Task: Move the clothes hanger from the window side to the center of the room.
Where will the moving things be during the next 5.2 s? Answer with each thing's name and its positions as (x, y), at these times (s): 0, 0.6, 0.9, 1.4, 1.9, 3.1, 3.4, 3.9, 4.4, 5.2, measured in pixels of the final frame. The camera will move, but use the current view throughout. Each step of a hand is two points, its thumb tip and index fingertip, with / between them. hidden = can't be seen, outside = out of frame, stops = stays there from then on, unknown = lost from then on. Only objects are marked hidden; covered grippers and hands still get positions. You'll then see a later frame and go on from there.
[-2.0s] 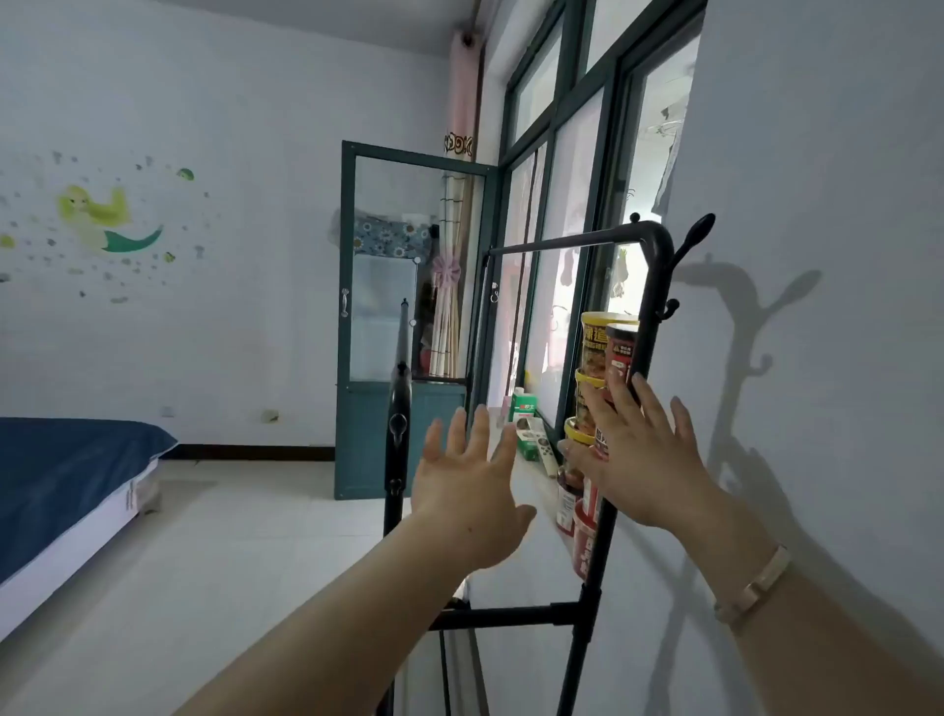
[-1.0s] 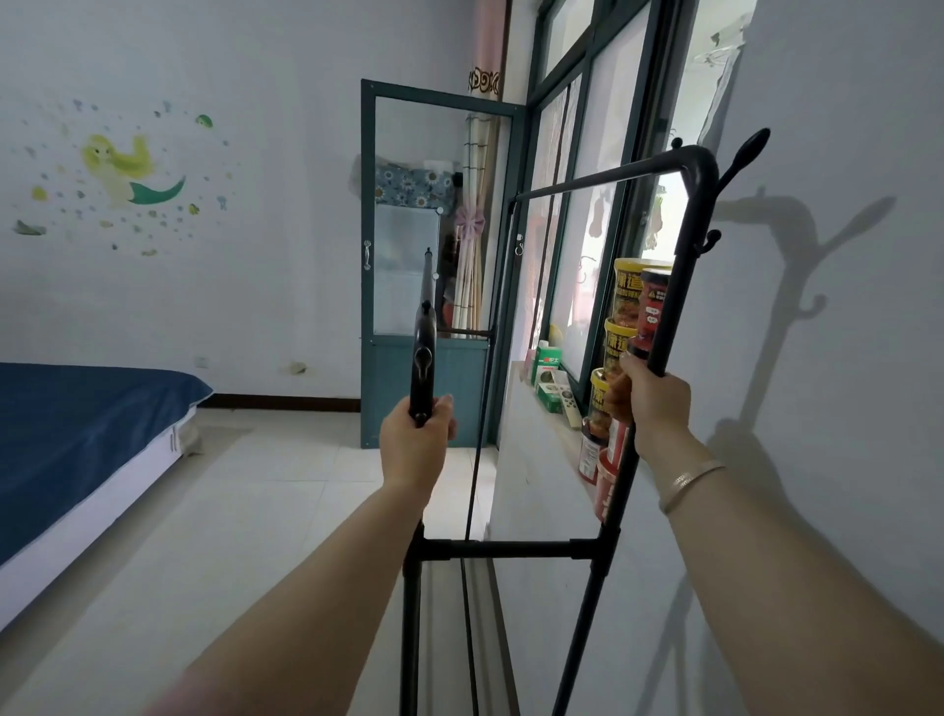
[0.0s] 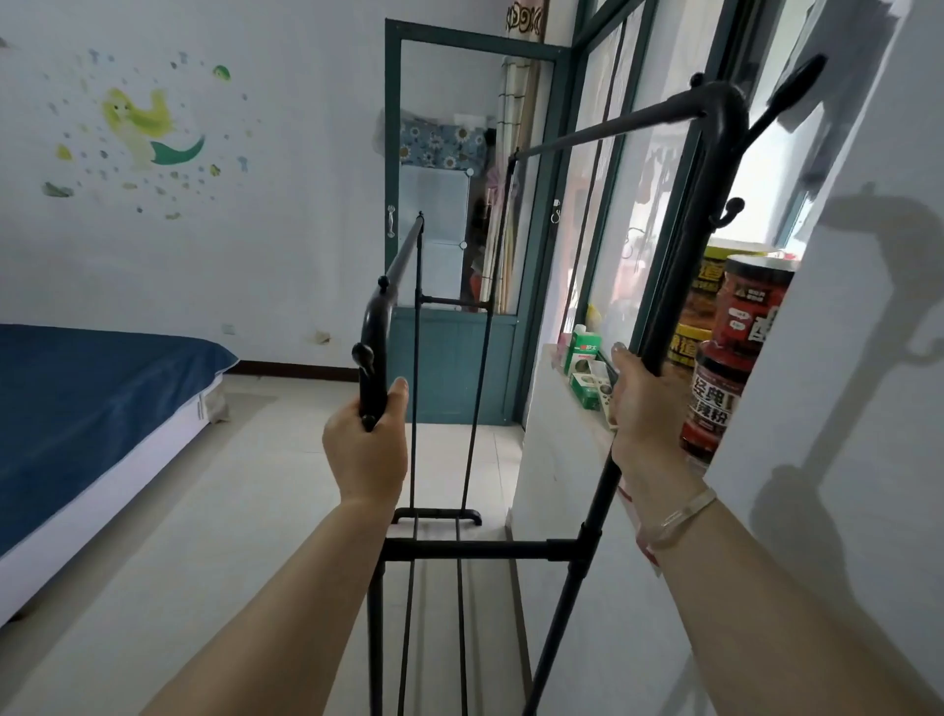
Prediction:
black metal double-rail clothes rack: (479, 443) (461, 370) (444, 347) (418, 314) (424, 297) (377, 264) (383, 257) (374, 250) (354, 241) (360, 234)
left hand: (401, 379)/(402, 427) (392, 333)/(401, 361) (380, 314)/(385, 346) (368, 291)/(376, 315) (378, 278)/(386, 299) (340, 248)/(345, 262) (350, 245)/(357, 257) (343, 237)/(347, 250) (325, 229)/(330, 240) (335, 223)/(343, 231)
right hand: (612, 343)/(619, 363) (549, 303)/(556, 322) (523, 284)/(537, 302) (487, 267)/(500, 283) (477, 253)/(492, 268) (418, 233)/(431, 244) (420, 227)/(433, 239) (406, 222)/(417, 231) (385, 217)/(395, 225) (382, 210)/(390, 217)

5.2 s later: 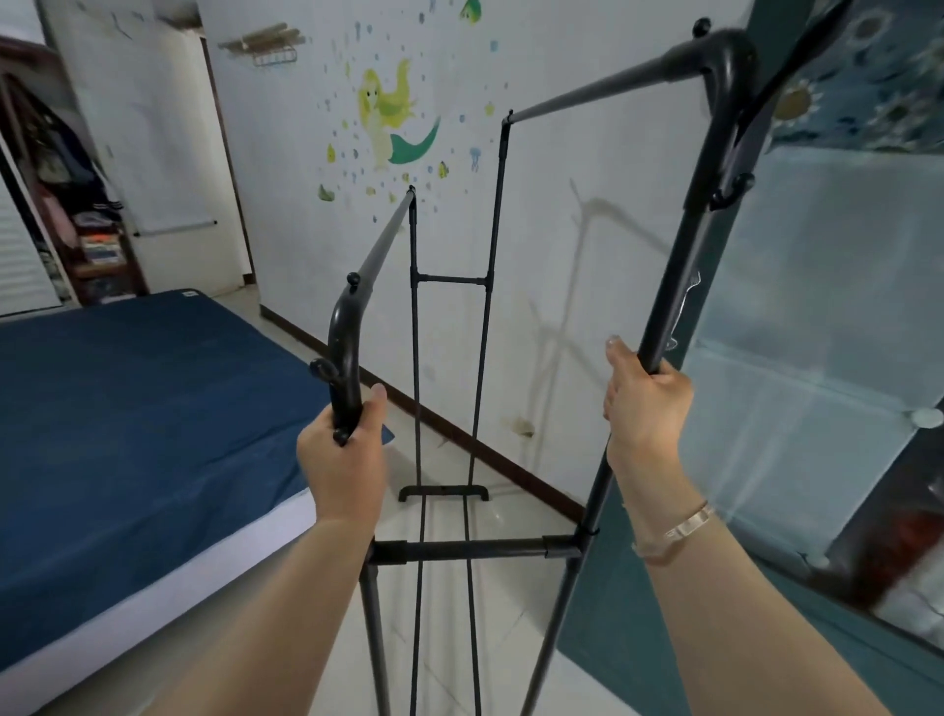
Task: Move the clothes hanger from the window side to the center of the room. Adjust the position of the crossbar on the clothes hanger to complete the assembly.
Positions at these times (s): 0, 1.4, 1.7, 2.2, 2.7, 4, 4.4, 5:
black metal double-rail clothes rack: (472, 437) (451, 350) (446, 337) (432, 319) (418, 304) (433, 287) (433, 287) (421, 263)
left hand: (380, 386)/(384, 433) (432, 277)/(436, 301) (437, 264)/(442, 286) (413, 248)/(416, 268) (406, 236)/(411, 250) (426, 214)/(412, 199) (417, 190)/(419, 174) (442, 198)/(432, 198)
right hand: (608, 339)/(633, 376) (545, 245)/(564, 264) (536, 234)/(551, 252) (500, 222)/(513, 236) (479, 211)/(489, 223) (463, 164)/(468, 149) (419, 174)/(425, 147) (438, 184)/(453, 202)

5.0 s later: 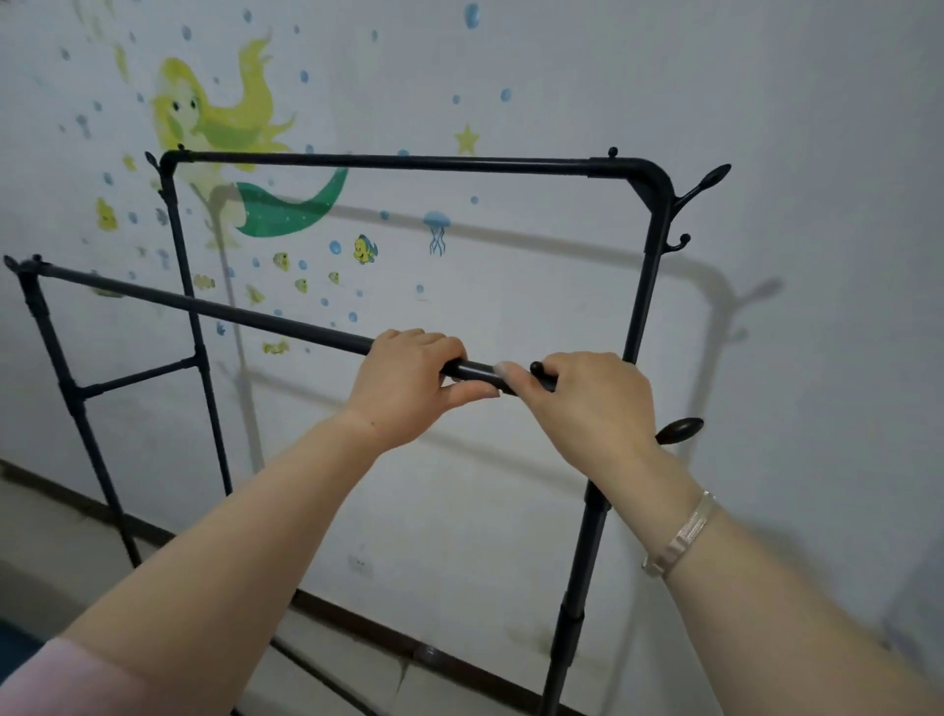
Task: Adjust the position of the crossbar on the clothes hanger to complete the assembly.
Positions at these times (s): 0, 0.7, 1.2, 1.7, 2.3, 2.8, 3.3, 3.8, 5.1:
black metal double-rail clothes rack: (383, 480) (419, 445) (262, 411) (234, 394) (264, 394) (336, 414) (368, 403) (375, 400) (352, 443)
left hand: (495, 383)/(450, 378) (580, 357)/(559, 324) (182, 278)/(105, 249) (143, 274)/(73, 269) (189, 274)/(137, 251) (409, 336)/(414, 321) (470, 330)/(433, 335) (467, 331)/(437, 335) (374, 312)/(366, 311)
right hand: (501, 359)/(558, 409) (587, 329)/(605, 306) (218, 304)/(236, 250) (203, 302)/(223, 310) (242, 316)/(260, 288) (435, 343)/(485, 323) (517, 334)/(550, 350) (529, 336)/(561, 349) (529, 343)/(549, 346)

